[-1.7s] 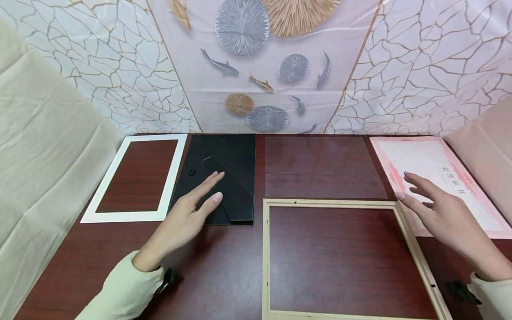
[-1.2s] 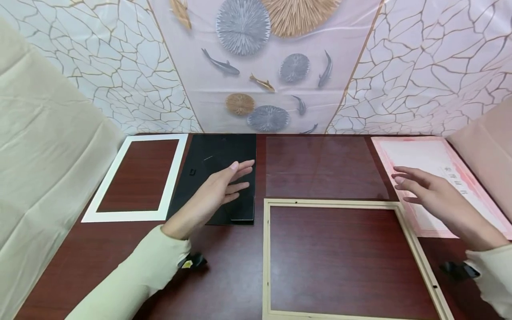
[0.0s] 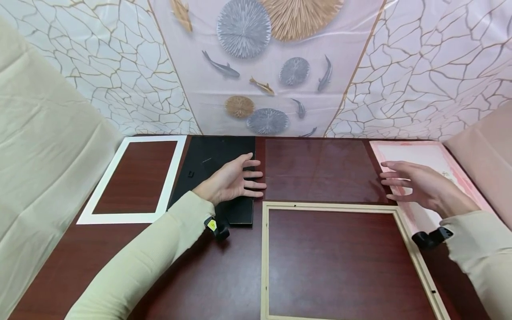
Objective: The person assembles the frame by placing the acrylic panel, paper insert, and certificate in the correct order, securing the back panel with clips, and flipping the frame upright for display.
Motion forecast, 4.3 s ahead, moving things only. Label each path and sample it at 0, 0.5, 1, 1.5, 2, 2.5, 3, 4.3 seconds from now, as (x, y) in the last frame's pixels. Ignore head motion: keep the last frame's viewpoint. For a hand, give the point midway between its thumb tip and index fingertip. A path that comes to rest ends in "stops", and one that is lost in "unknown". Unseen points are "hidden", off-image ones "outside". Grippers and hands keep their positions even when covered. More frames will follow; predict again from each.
clear acrylic panel: (322, 169) (323, 169) (323, 167) (325, 166) (326, 170) (332, 198) (339, 226) (342, 254)
left hand: (262, 157) (261, 158) (261, 157) (261, 156) (265, 163) (275, 181) (278, 205) (278, 230)
right hand: (387, 164) (383, 162) (384, 165) (394, 166) (407, 175) (416, 199) (419, 209) (409, 229)

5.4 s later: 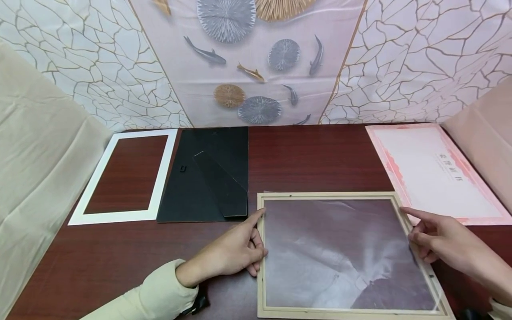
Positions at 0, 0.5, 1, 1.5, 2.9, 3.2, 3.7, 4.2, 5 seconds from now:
clear acrylic panel: (338, 249) (338, 251) (337, 251) (337, 250) (332, 234) (329, 218) (321, 194) (317, 187) (317, 187)
light wooden picture frame: (338, 251) (338, 251) (338, 251) (337, 250) (332, 236) (329, 219) (321, 194) (317, 187) (317, 187)
left hand: (274, 226) (271, 228) (272, 229) (276, 241) (279, 260) (277, 245) (268, 222) (259, 214) (179, 189)
right hand: (409, 217) (406, 218) (407, 220) (401, 241) (389, 262) (382, 243) (372, 212) (369, 204) (368, 202)

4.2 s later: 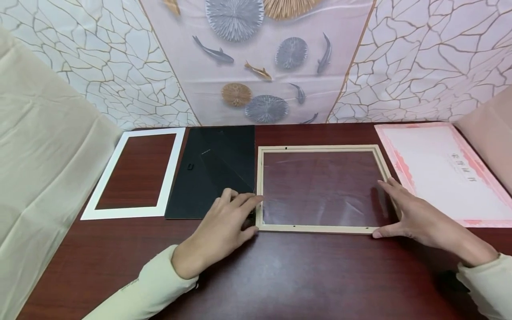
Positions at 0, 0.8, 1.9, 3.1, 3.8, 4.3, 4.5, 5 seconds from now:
left hand: (265, 213) (186, 186) (172, 177) (171, 178) (170, 178) (168, 178) (165, 178) (165, 186)

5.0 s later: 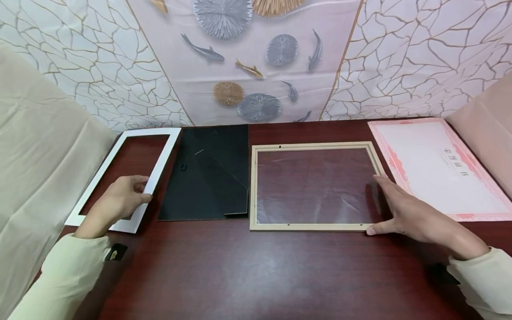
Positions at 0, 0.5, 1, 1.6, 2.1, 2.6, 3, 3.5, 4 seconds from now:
white paper mat insert: (126, 176) (156, 166) (237, 162) (299, 176) (317, 181) stops
left hand: (157, 187) (181, 194) (236, 208) (286, 212) (303, 217) (308, 216) (307, 216) (278, 211) (262, 206)
right hand: (373, 199) (378, 198) (385, 195) stops

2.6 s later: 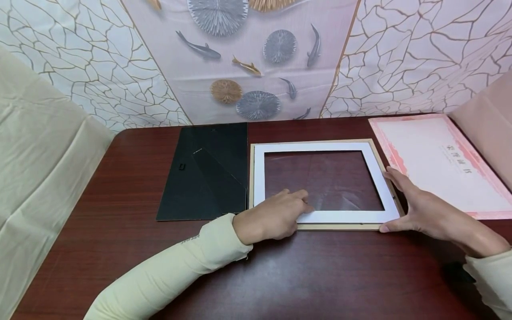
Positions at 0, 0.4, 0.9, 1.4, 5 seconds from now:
left hand: (307, 216) (306, 215) (277, 211) (261, 206) (261, 205)

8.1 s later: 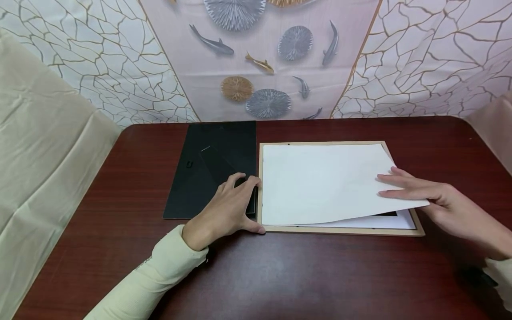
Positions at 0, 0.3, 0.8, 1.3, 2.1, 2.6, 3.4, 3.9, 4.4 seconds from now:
light wooden picture frame: (330, 186) (330, 186) (330, 186) (330, 186) (345, 189) (350, 182) (340, 184) (343, 188) (330, 189)
pink-bordered certificate: (333, 182) (332, 184) (330, 184) (330, 185) (344, 188) (349, 181) (339, 183) (342, 187) (329, 188)
right hand: (409, 198) (406, 206) (397, 206) (410, 201) (420, 204) (414, 217) (381, 171) (385, 176) (387, 196)

